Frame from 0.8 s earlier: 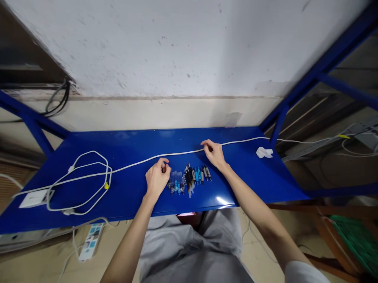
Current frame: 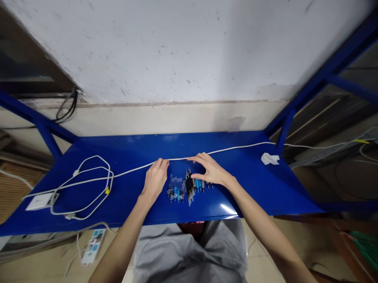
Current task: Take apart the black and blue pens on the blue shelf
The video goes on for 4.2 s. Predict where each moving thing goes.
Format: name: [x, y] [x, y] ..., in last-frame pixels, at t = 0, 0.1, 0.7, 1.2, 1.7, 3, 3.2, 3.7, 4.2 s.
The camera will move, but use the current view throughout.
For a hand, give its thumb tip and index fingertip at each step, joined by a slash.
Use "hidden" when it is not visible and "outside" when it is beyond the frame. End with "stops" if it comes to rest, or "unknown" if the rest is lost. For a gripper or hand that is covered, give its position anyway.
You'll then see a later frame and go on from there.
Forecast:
thin pen refill: hidden hidden hidden [188, 168] [196, 145] [192, 147] [190, 150] [187, 148] [187, 149]
left hand: [168, 162]/[169, 162] [169, 154]/[171, 152] [184, 146]/[185, 142] [185, 147]/[187, 145] [189, 153]/[193, 150] [188, 151]/[191, 148] [190, 153]/[192, 150] [185, 150]/[186, 151] [184, 149]/[185, 151]
right hand: [192, 177]/[188, 160] [191, 190]/[185, 160] [194, 197]/[182, 163] [195, 193]/[188, 157] [190, 152]/[203, 132] [200, 147]/[197, 147] [196, 149]/[197, 145] [184, 177]/[185, 174] [182, 187]/[183, 182]

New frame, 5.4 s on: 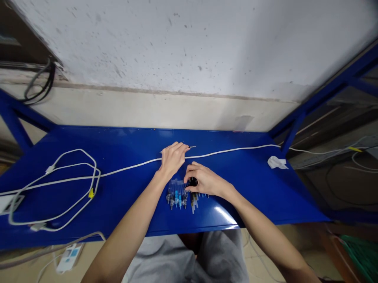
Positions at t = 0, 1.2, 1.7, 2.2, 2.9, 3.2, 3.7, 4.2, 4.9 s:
thin pen refill: [190, 147] [190, 147] [194, 150] [195, 151] [193, 150] [194, 151] [198, 151] stops
left hand: [187, 147]/[188, 150] [188, 148]/[188, 150] [191, 150]/[192, 152] [192, 151]/[192, 152] [190, 149]/[190, 152] [191, 150]/[192, 152] [194, 151]/[194, 152] [194, 151]/[194, 151] [200, 158]/[197, 156]
right hand: [186, 190]/[185, 185] [202, 153]/[203, 151] [203, 151]/[205, 149] [202, 151]/[205, 149] [201, 151]/[204, 149] [201, 151]/[204, 150] [204, 150]/[207, 149] [202, 151]/[205, 150] [200, 153]/[199, 150]

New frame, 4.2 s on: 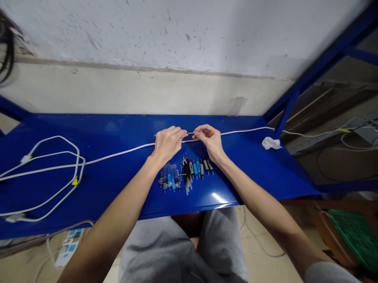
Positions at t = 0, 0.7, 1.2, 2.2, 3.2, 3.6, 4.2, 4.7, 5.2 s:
clear pen barrel: [166, 134] [169, 135] [166, 138] [168, 138] [169, 139] [169, 138] [170, 137] [180, 134] [188, 129]
gray pen grip with tip: [210, 166] [210, 166] [210, 166] [207, 134] [201, 133] [200, 133] [199, 135] [206, 136] [206, 131]
left hand: [186, 133]/[187, 134] [192, 140]/[190, 139] [192, 137]/[194, 137] [190, 136]/[191, 139] [192, 135]/[192, 137] [192, 135]/[193, 134] [191, 138]/[196, 125] [197, 146]/[212, 123] [187, 131]/[189, 127]
right hand: [194, 131]/[197, 131] [192, 133]/[192, 131] [206, 148]/[206, 137] [213, 116]/[204, 134] [206, 125]/[200, 130] [205, 127]/[201, 131] [197, 135]/[194, 132] [197, 131]/[192, 130] [199, 129]/[198, 128]

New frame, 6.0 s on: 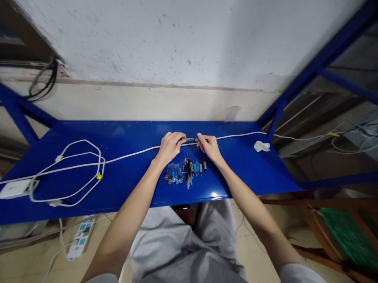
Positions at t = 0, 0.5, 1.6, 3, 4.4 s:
left hand: [185, 139]/[185, 139] [188, 140]/[187, 137] [187, 141]/[186, 141] [164, 165]/[165, 162] [168, 148]/[170, 142]
right hand: [197, 134]/[196, 144] [198, 134]/[198, 143] [196, 137]/[197, 141] [191, 157]/[188, 147] [190, 182]/[180, 153]

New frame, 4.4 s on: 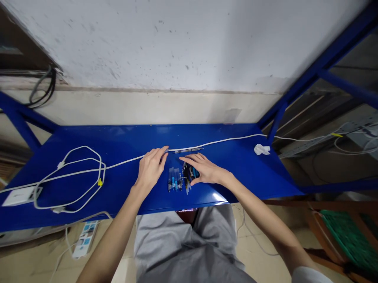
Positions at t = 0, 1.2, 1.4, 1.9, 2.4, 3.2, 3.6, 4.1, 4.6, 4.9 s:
clear pen barrel: hidden [182, 145] [183, 144] [185, 146] [184, 145] [185, 147] [185, 148] stops
thin pen refill: hidden [191, 138] [191, 137] [195, 137] [196, 136] [199, 136] [199, 139] [196, 139] stops
left hand: [167, 154]/[169, 148] [187, 145]/[191, 143] [187, 145]/[192, 142] [189, 146]/[192, 143] [189, 145]/[191, 141] [190, 147]/[192, 145] [192, 148]/[193, 147] [195, 152]/[195, 149] [197, 151]/[196, 149] [197, 148]/[195, 148]
right hand: [189, 187]/[179, 158] [185, 148]/[189, 132] [187, 147]/[190, 133] [191, 145]/[193, 132] [190, 143]/[193, 129] [197, 136]/[195, 129] [200, 136]/[197, 129] [196, 138]/[194, 130] [196, 136]/[195, 128] [195, 136]/[208, 121]

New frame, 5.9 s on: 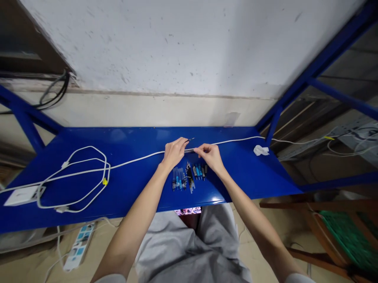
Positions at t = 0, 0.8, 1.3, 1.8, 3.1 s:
right hand: [192, 150]/[195, 155] [193, 147]/[191, 147] [198, 139]/[196, 142] [197, 140]/[194, 142] [206, 174]/[206, 153]

